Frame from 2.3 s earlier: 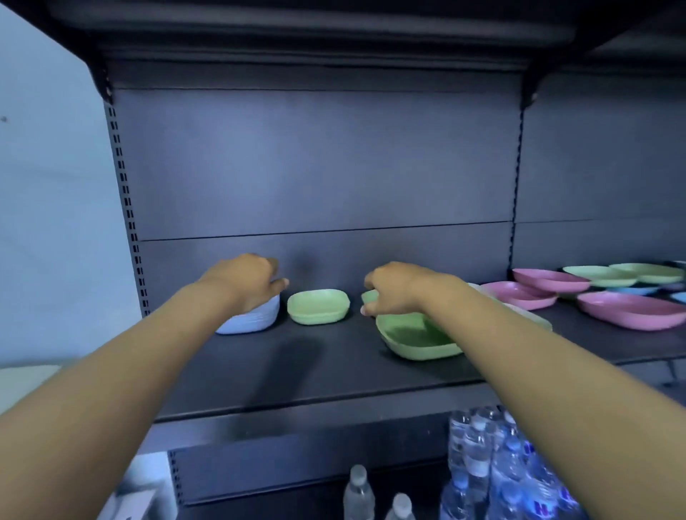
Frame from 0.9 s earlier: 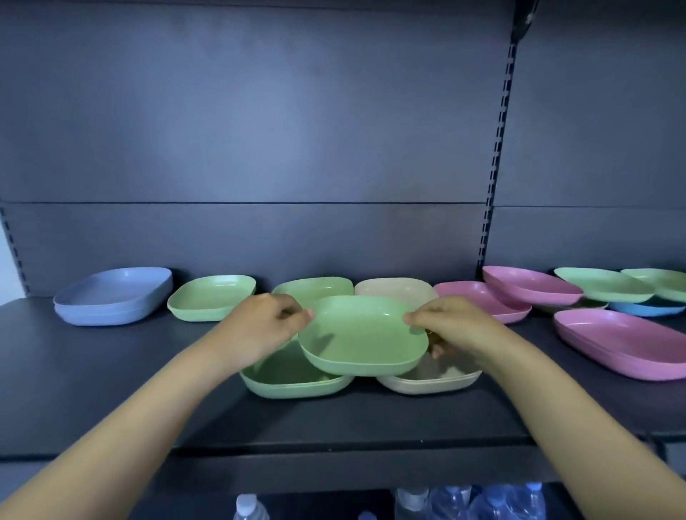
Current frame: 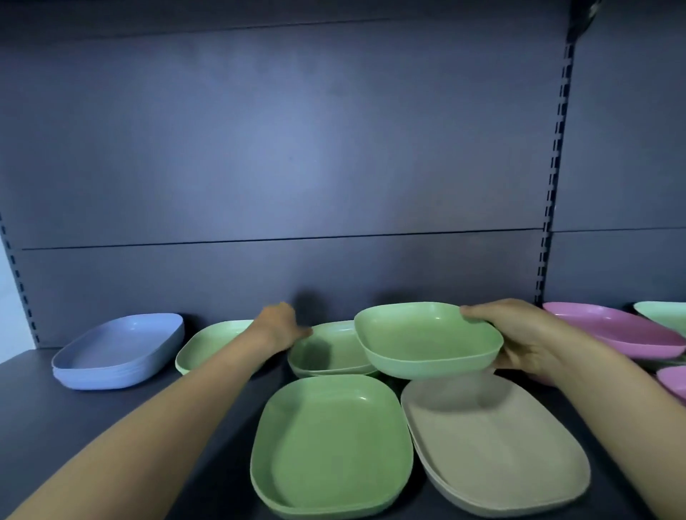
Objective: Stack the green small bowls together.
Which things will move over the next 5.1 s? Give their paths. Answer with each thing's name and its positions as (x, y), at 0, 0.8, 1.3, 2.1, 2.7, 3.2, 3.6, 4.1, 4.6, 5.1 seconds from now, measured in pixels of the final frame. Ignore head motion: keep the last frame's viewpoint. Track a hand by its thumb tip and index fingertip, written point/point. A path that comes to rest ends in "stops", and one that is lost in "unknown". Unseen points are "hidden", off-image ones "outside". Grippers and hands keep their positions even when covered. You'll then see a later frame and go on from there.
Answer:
green square bowl: (427, 339) (432, 326) (454, 327) (399, 362) (326, 426) (327, 428) (321, 345) (324, 331) (325, 339) (322, 340)
nested green square bowls: (332, 350) (338, 312) (328, 336) (331, 410) (336, 426) (332, 427) (328, 354) (329, 345) (328, 352) (323, 352)
stack of green square bowls: (331, 445) (331, 445) (331, 445) (331, 445) (329, 461) (330, 460) (324, 372) (324, 354) stops
left hand: (310, 327)/(290, 339) (293, 297)/(288, 307) (274, 318)/(264, 328) (265, 399)/(252, 414) (255, 382)/(270, 413) (262, 405)/(279, 422) (264, 333)/(287, 333) (279, 325)/(279, 327) (283, 324)/(277, 329) (284, 310)/(274, 317)
right hand: (457, 312)/(447, 320) (467, 309)/(457, 316) (494, 305)/(492, 317) (445, 337)/(441, 346) (388, 371)/(402, 410) (402, 402)/(409, 407) (381, 342)/(375, 345) (374, 329)/(370, 329) (369, 333)/(370, 335) (360, 327)/(373, 335)

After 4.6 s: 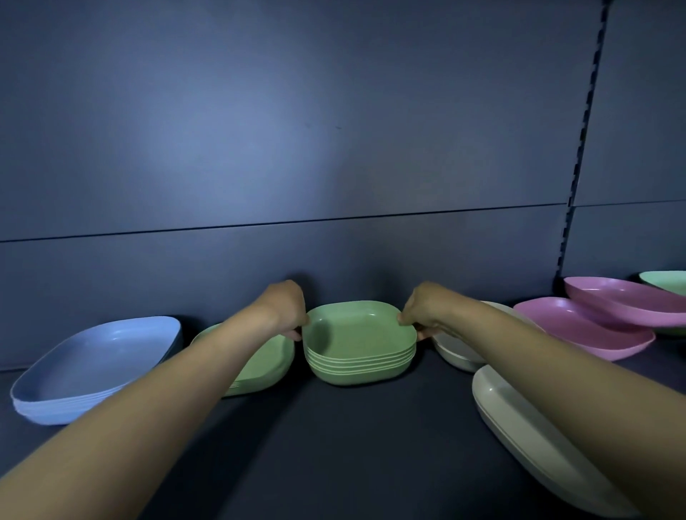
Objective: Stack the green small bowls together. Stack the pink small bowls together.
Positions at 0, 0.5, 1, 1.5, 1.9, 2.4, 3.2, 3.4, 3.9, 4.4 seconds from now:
pink square bowl: (627, 300) (627, 300) (627, 300) (627, 300) (627, 300) (627, 300) (633, 298) (657, 312) outside (644, 325)
left hand: (302, 319)/(301, 325) (305, 302)/(292, 311) (428, 311)/(391, 322) outside outside (638, 264)/(601, 270) (588, 310)/(614, 316) (621, 322)/(636, 331) (662, 371)/outside (595, 342)/(626, 349)
right hand: (400, 321)/(406, 324) (396, 315)/(412, 323) (575, 360)/(558, 312) outside outside outside outside outside outside outside

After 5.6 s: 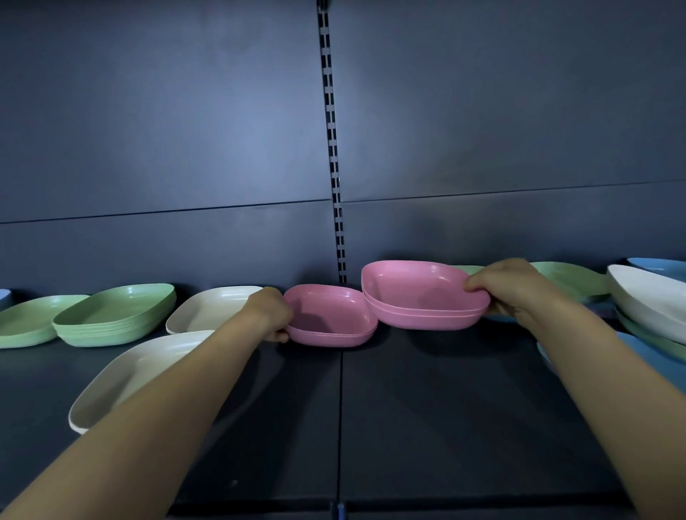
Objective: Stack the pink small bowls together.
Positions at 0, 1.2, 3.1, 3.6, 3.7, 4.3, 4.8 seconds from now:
pink square bowl: (329, 312) (409, 438) outside outside (665, 360) (484, 366) (417, 389)
pink square bowl: (330, 330) (406, 441) outside (666, 366) (639, 366) (474, 371) (413, 394)
nested pink square bowls: (424, 294) (410, 380) outside (661, 344) (636, 345) (477, 354) (416, 381)
pink square bowl: outside outside outside outside outside (541, 279) (407, 360)
left hand: (279, 319)/(285, 319) (319, 354)/(348, 414) outside (641, 325)/(602, 316) unknown
right hand: (468, 292)/(467, 288) (464, 351)/(466, 359) outside outside outside (633, 289)/(623, 284) (494, 331)/(474, 361)

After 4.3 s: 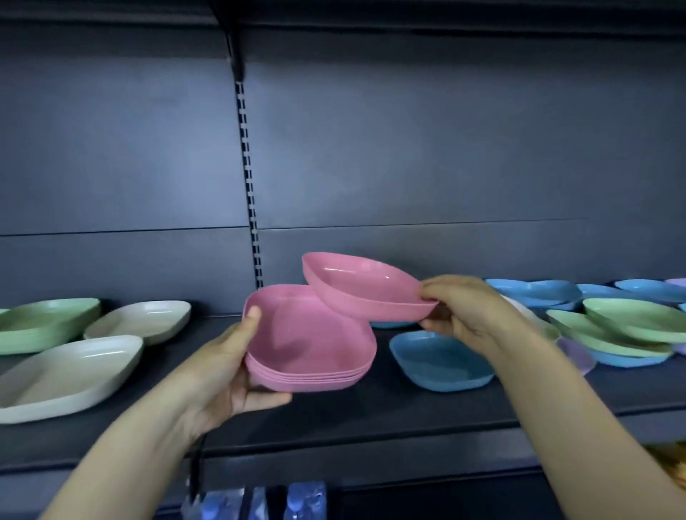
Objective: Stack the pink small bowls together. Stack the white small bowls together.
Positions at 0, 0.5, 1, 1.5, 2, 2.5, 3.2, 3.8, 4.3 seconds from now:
pink square bowl: (311, 346) (258, 363) (195, 373) outside outside outside outside stops
pink square bowl: (311, 353) (259, 370) (196, 380) outside outside outside outside stops
nested pink square bowls: (310, 339) (258, 357) (194, 366) outside outside outside outside stops
pink square bowl: (368, 287) (261, 346) (200, 353) outside outside outside outside stops
left hand: (261, 309)/(287, 324) (208, 338)/(232, 341) (132, 353)/(157, 360) outside outside outside outside outside outside
right hand: (416, 293)/(408, 289) (321, 322)/(312, 345) (250, 312)/(243, 323) outside outside outside outside outside/(2, 350) (103, 362)/(137, 351)

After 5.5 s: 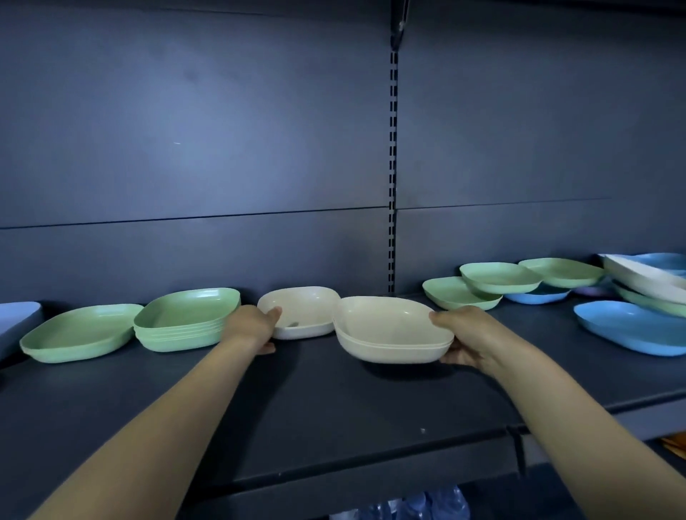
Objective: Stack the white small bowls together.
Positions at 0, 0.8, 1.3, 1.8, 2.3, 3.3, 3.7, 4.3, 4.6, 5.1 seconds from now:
nested white square bowls: (392, 329) (410, 292) (390, 317) (365, 315) (306, 293) (308, 305) stops
white square bowl: (300, 311) (341, 318) (380, 355) (362, 337) (307, 311) (305, 320) stops
left hand: (274, 307)/(269, 329) (309, 315)/(315, 325) (331, 318)/(338, 336) (323, 301)/(336, 320) (260, 282)/(270, 298) (272, 285)/(255, 295) (353, 287)/(331, 297) outside/(631, 340) outside (632, 250)/(601, 260)
right hand: (429, 318)/(423, 325) (451, 287)/(445, 288) (437, 295)/(421, 306) (411, 300)/(401, 306) (340, 279)/(337, 284) (342, 294)/(354, 298) (444, 316)/(453, 300) outside outside outside

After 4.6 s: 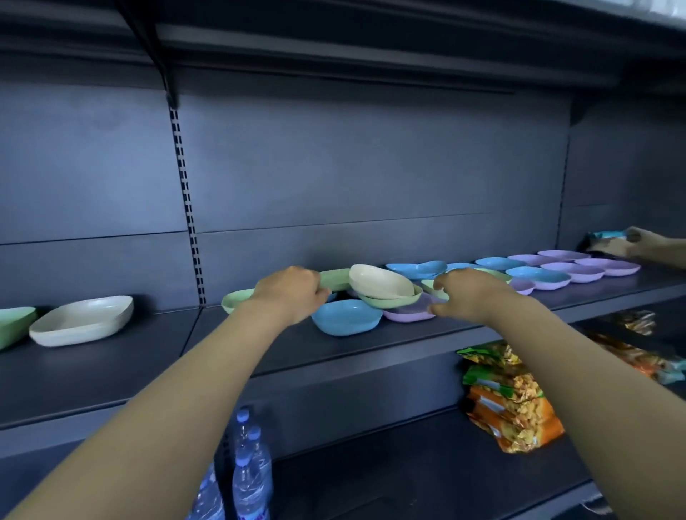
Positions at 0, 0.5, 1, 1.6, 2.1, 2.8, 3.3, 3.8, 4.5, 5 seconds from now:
white square bowl: (381, 282) (381, 282) (377, 287) (373, 277) (343, 271) (325, 272) (311, 279) (305, 286) (223, 282) (116, 298)
small green bowl: (283, 284) (283, 284) (283, 284) (283, 284) (283, 284) (263, 277) (251, 296) (248, 300) (271, 298) (271, 298)
left hand: (326, 284)/(310, 291) (345, 259)/(334, 268) (338, 270)/(329, 281) (302, 271)/(297, 283) (260, 267)/(249, 283) (240, 276)/(238, 280) (221, 295)/(220, 299) (226, 300)/(223, 303) (144, 279)/(145, 289) (47, 283)/(46, 295)
right hand: (428, 301)/(439, 299) (415, 267)/(419, 258) (397, 281)/(409, 276) (384, 255)/(389, 258) (350, 252)/(348, 259) (332, 253)/(332, 258) (311, 257)/(314, 264) (308, 262)/(309, 267) (236, 257)/(241, 259) (120, 271)/(135, 276)

